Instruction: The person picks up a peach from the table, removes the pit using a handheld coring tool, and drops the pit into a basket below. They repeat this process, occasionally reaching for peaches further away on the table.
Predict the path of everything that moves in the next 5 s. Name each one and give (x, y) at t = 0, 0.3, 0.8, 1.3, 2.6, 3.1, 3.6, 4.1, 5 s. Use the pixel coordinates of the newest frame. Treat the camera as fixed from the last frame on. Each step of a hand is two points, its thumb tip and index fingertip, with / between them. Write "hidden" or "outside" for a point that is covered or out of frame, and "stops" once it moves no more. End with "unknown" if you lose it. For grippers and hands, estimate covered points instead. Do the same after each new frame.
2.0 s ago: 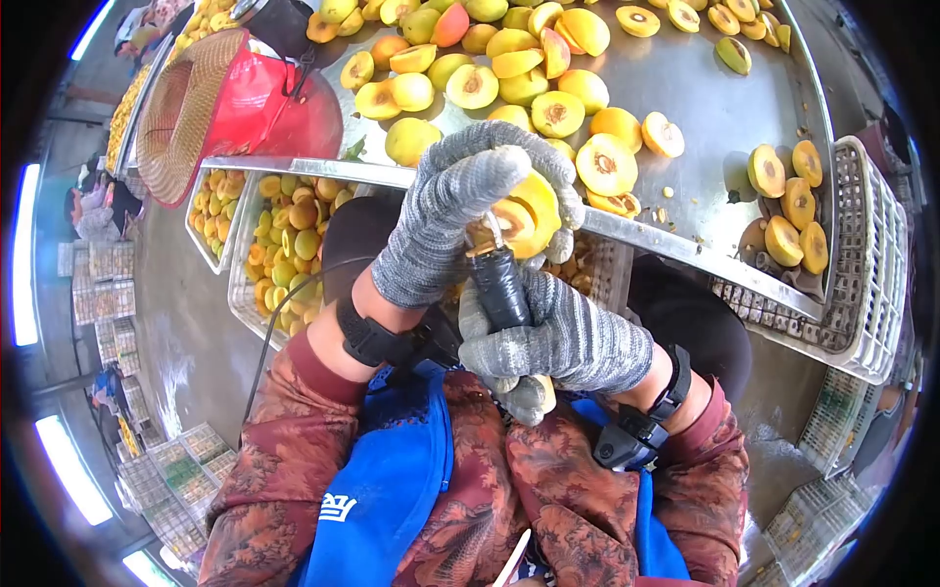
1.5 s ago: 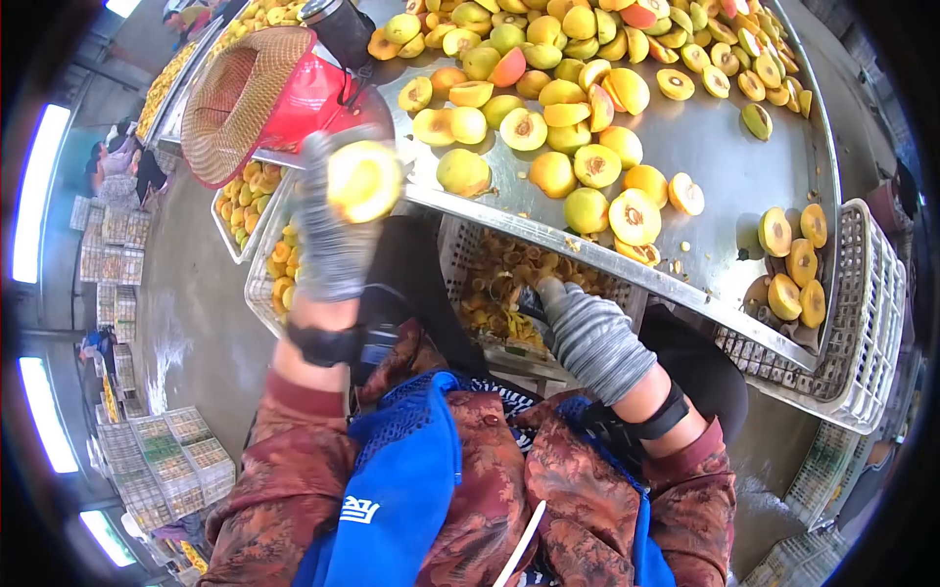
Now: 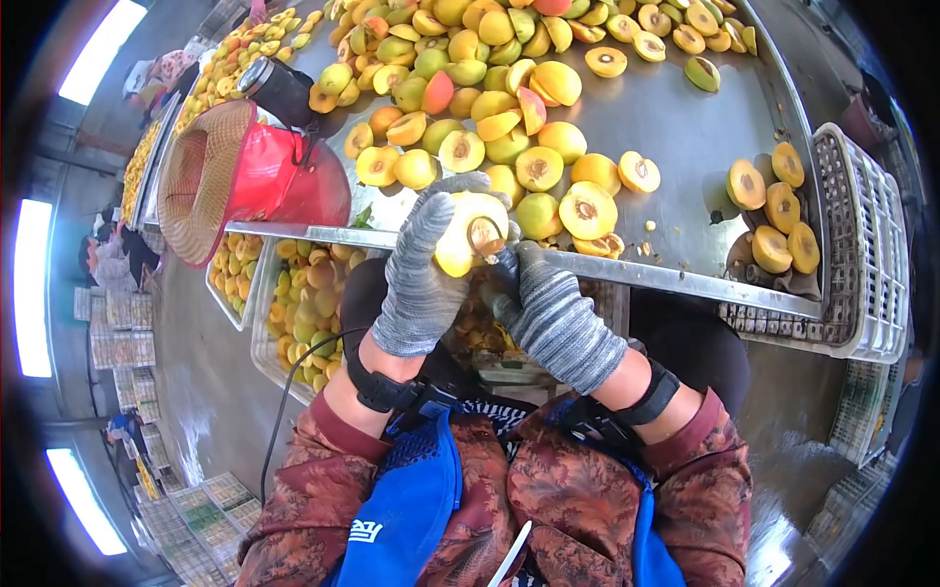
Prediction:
black-handled coring tool: (502, 264) (501, 261) (560, 210) (505, 259) (490, 317) (488, 329) (483, 307) (490, 323) (494, 324)
yellow-green peach half: (470, 232) (453, 222) (492, 223) (470, 231) (481, 275) (471, 274) (482, 262) (479, 271) (481, 263)
left hand: (440, 200)/(482, 184) (417, 195)/(457, 164) (450, 206)/(469, 177) (439, 232)/(468, 181) (458, 261)/(466, 230) (474, 264)/(473, 241) (465, 233)/(476, 221) (510, 270)/(513, 255) (514, 266)/(520, 247)
right hand: (489, 297)/(507, 259) (481, 286)/(497, 249) (522, 241)/(536, 211) (492, 294)/(510, 256) (475, 344)/(490, 304) (468, 360)/(487, 316) (462, 341)/(483, 297) (468, 355)/(479, 305) (466, 359)/(467, 326)

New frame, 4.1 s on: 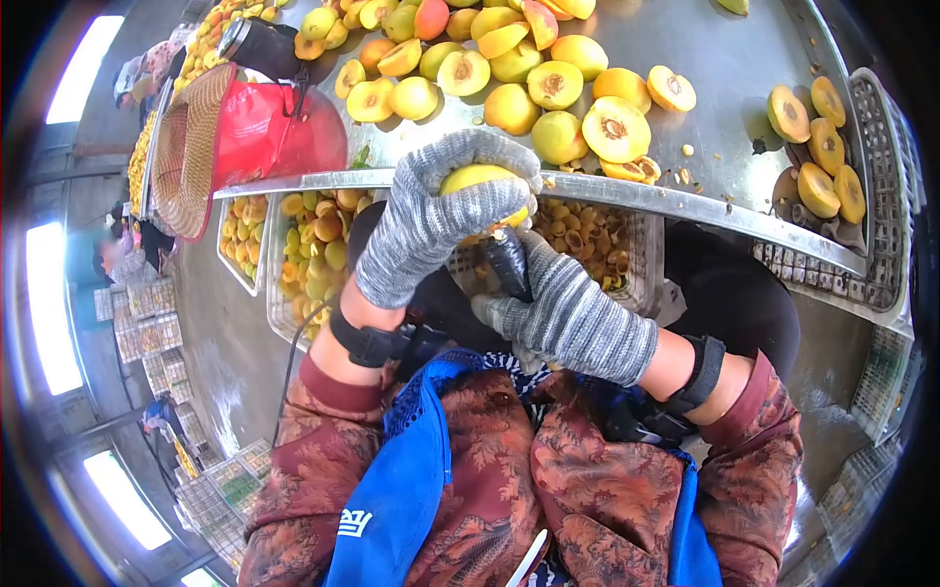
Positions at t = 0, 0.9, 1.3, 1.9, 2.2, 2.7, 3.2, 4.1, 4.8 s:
black-handled coring tool: (507, 264) (510, 266) (511, 270) (504, 275) (507, 268) (516, 267) (521, 257) (510, 271) (533, 215)
yellow-green peach half: (483, 198) (489, 189) (493, 193) (489, 193) (487, 194) (491, 189) (502, 180) (480, 206) (437, 191)
left hand: (525, 196)/(528, 177) (530, 190)/(537, 168) (536, 187)/(541, 172) (523, 182)/(537, 163) (484, 172)/(526, 154) (540, 198)/(548, 178) (545, 199)/(545, 177) (492, 182)/(523, 173) (461, 176)/(445, 137)
right hand: (482, 305)/(493, 244) (476, 311)/(478, 269) (474, 303)/(482, 266) (469, 337)/(493, 325) (478, 317)/(475, 277) (487, 316)/(490, 249) (494, 288)/(516, 228) (477, 319)/(487, 281) (536, 228)/(543, 199)

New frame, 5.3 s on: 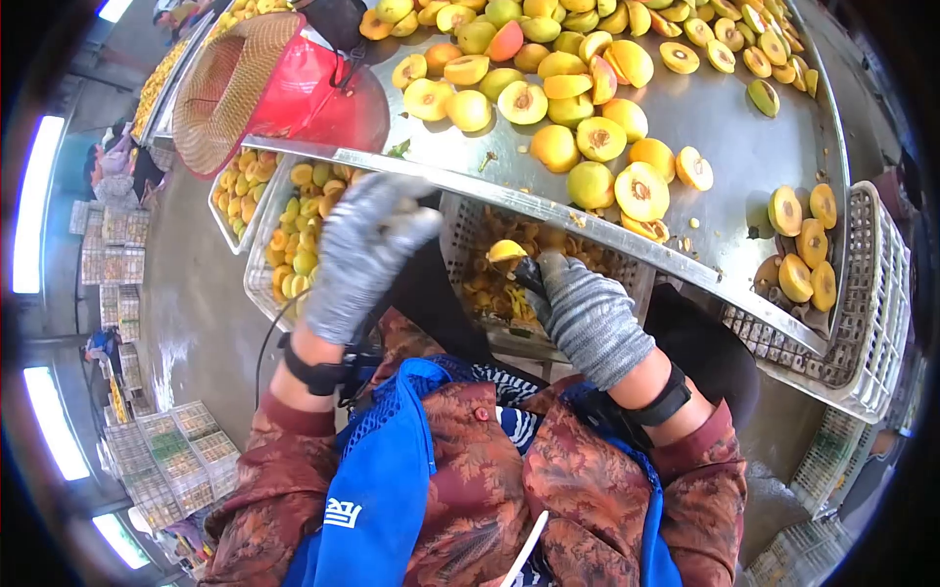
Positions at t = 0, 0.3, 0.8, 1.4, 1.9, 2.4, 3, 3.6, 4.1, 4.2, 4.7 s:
black-handled coring tool: (529, 276) (536, 267) (533, 261) (561, 228) (554, 242) (549, 246) (623, 200) (563, 233) (559, 247) (557, 252) (549, 268)
yellow peach half: (468, 110) (468, 110) (483, 112) (531, 170) (560, 196) (578, 205) (584, 200) (567, 186) (565, 204) (569, 209) (574, 221)
left hand: (435, 222)/(427, 192) (506, 247)/(516, 232) (484, 135)/(478, 95) (493, 108)/(556, 137) (552, 161)/(570, 152) (585, 202)/(582, 167) (575, 175)/(578, 154) (545, 173)/(573, 133) (545, 152)/(573, 160) (549, 156)/(575, 162) (568, 179)/(572, 171)
right hand: (534, 290)/(548, 272) (541, 282)/(555, 262) (537, 278)/(549, 257) (533, 251)/(561, 216) (542, 270)/(579, 194) (535, 270)/(568, 189) (589, 220)/(616, 193) (548, 261)/(571, 219) (545, 273)/(586, 194) (542, 276)/(581, 195) (530, 291)/(556, 228)

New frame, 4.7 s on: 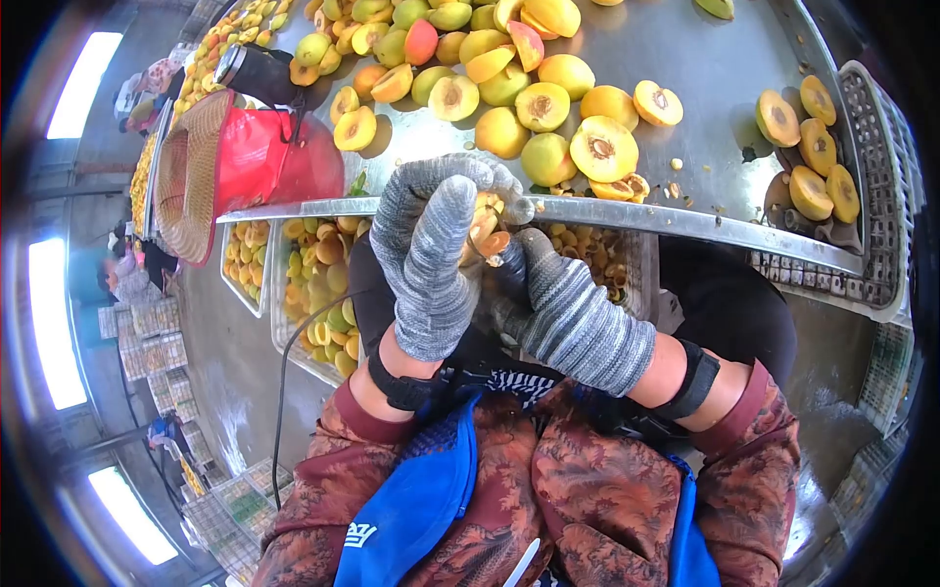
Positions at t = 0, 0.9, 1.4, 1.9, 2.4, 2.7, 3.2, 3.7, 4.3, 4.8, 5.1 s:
black-handled coring tool: (507, 270) (504, 287) (505, 294) (500, 291) (525, 276) (537, 269) (514, 259) (506, 275) (499, 251) (503, 277) (504, 278)
yellow peach half: (482, 227) (486, 244) (480, 224) (464, 224) (326, 232) hidden hidden hidden hidden hidden hidden
yellow peach half: (355, 129) (355, 129) (355, 129) (355, 129) (355, 129) (355, 129) (378, 125) (398, 206) (453, 225) (473, 235) (479, 239)
peach pit with flesh: hidden hidden hidden hidden (502, 272) (515, 268) (487, 245) hidden hidden hidden hidden
left hand: (456, 186)/(469, 171) (502, 206)/(518, 218) (521, 227)/(521, 225) (436, 171)/(483, 179) (324, 206)/(322, 190) (276, 185)/(260, 183) (382, 130)/(364, 112) (401, 201)/(412, 161) (390, 179)/(462, 166) (469, 209)/(489, 187) (501, 227)/(518, 208)
right hand: (493, 300)/(504, 225) (494, 327)/(510, 259) (479, 339)/(484, 301) (475, 354)/(478, 331) (549, 274)/(542, 256) (567, 270)/(561, 256) (518, 280)/(533, 249) (506, 308)/(512, 269) (499, 285)/(510, 203) (488, 297)/(504, 226) (488, 313)/(500, 239)

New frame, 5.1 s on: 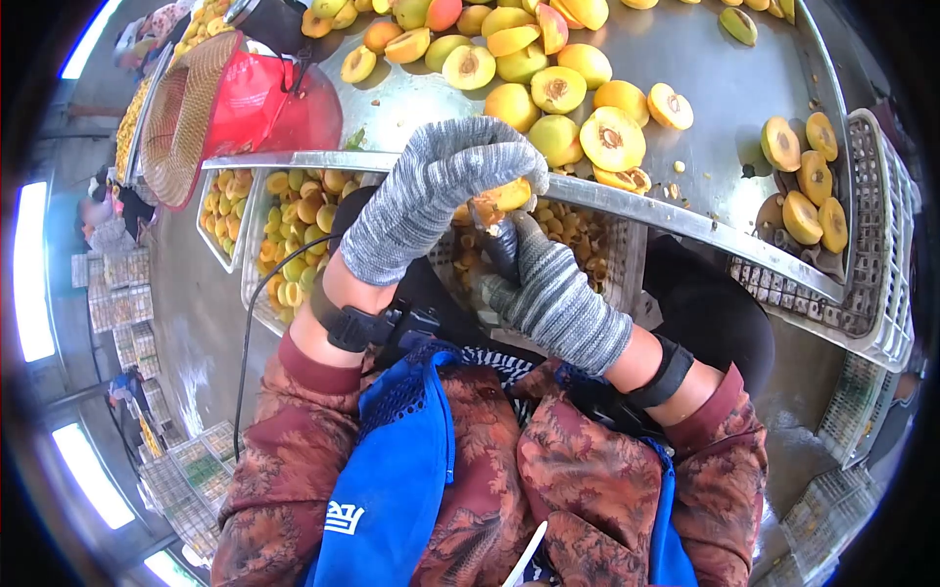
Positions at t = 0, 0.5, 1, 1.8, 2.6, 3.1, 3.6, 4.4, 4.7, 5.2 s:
black-handled coring tool: (501, 249) (501, 252) (526, 249) (517, 215) (511, 201) (509, 225) (501, 250) (497, 264) stops
yellow peach half: (495, 198) (485, 191) (322, 179) hidden hidden hidden hidden hidden hidden hidden
yellow-green peach half: (468, 68) (468, 68) (468, 68) (468, 77) (471, 168) (481, 188) (482, 196) (472, 196) (472, 197) (473, 214)
left hand: (517, 191)/(538, 174) (489, 130)/(525, 161) (324, 157)/(326, 135) (474, 79)/(461, 55) (500, 159)/(491, 134) (519, 156)/(504, 149) (486, 136)/(518, 165) (522, 183)/(519, 188) (519, 188)/(518, 186) (493, 161)/(518, 186)
right hand: (480, 283)/(501, 210) (507, 294)/(494, 315) (558, 258)/(553, 239) (500, 259)/(515, 224) (497, 228)/(518, 172) (497, 250)/(517, 190) (479, 288)/(498, 222) (475, 298)/(493, 234) (464, 309)/(467, 263) (493, 319)/(486, 331)

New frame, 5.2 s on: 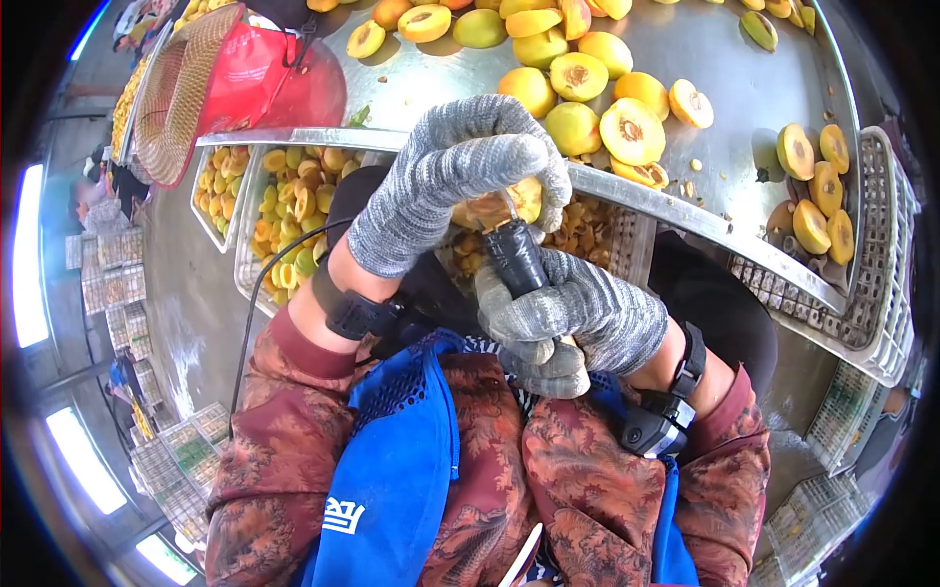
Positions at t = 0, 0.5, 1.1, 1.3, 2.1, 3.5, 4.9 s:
black-handled coring tool: (515, 260) (497, 244) (528, 243) (521, 241) (532, 192) (526, 243) (521, 243)
yellow-green peach half: (499, 203) (390, 162) hidden hidden hidden hidden hidden
orange-yellow peach half: (526, 91) (526, 91) (538, 94) (540, 94) (510, 142) (517, 172) hidden
left hand: (529, 147)/(549, 175) (398, 117)/(415, 118) (533, 124)/(544, 67) (534, 122)/(552, 66) (469, 83)/(529, 90) (534, 123)/(555, 136) (269, 161)/(259, 141)
right hand: (520, 320)/(506, 330) (511, 249)/(512, 231) (563, 253)/(561, 239) (546, 249)/(552, 235) (522, 219)/(545, 151) (497, 297)/(487, 282) (505, 276)/(526, 230)

